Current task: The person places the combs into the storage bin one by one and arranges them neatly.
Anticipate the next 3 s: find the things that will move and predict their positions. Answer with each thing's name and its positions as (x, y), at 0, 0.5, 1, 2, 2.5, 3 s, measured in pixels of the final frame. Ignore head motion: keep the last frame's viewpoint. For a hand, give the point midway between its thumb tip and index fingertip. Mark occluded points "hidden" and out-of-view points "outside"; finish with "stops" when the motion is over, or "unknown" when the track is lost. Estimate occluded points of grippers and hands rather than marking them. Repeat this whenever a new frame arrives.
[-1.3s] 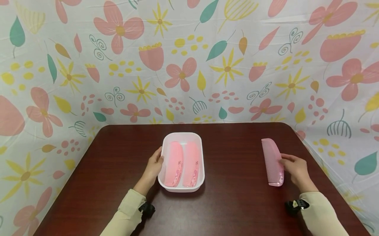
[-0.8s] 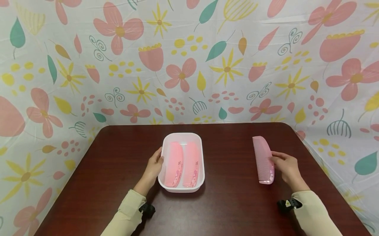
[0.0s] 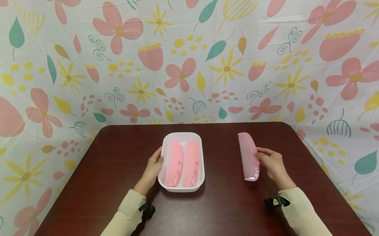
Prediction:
translucent pink comb: (249, 157) (238, 153) (225, 151) (206, 156) (202, 158) (198, 160)
right hand: (262, 150) (251, 147) (238, 145) (217, 150) (214, 151) (210, 152)

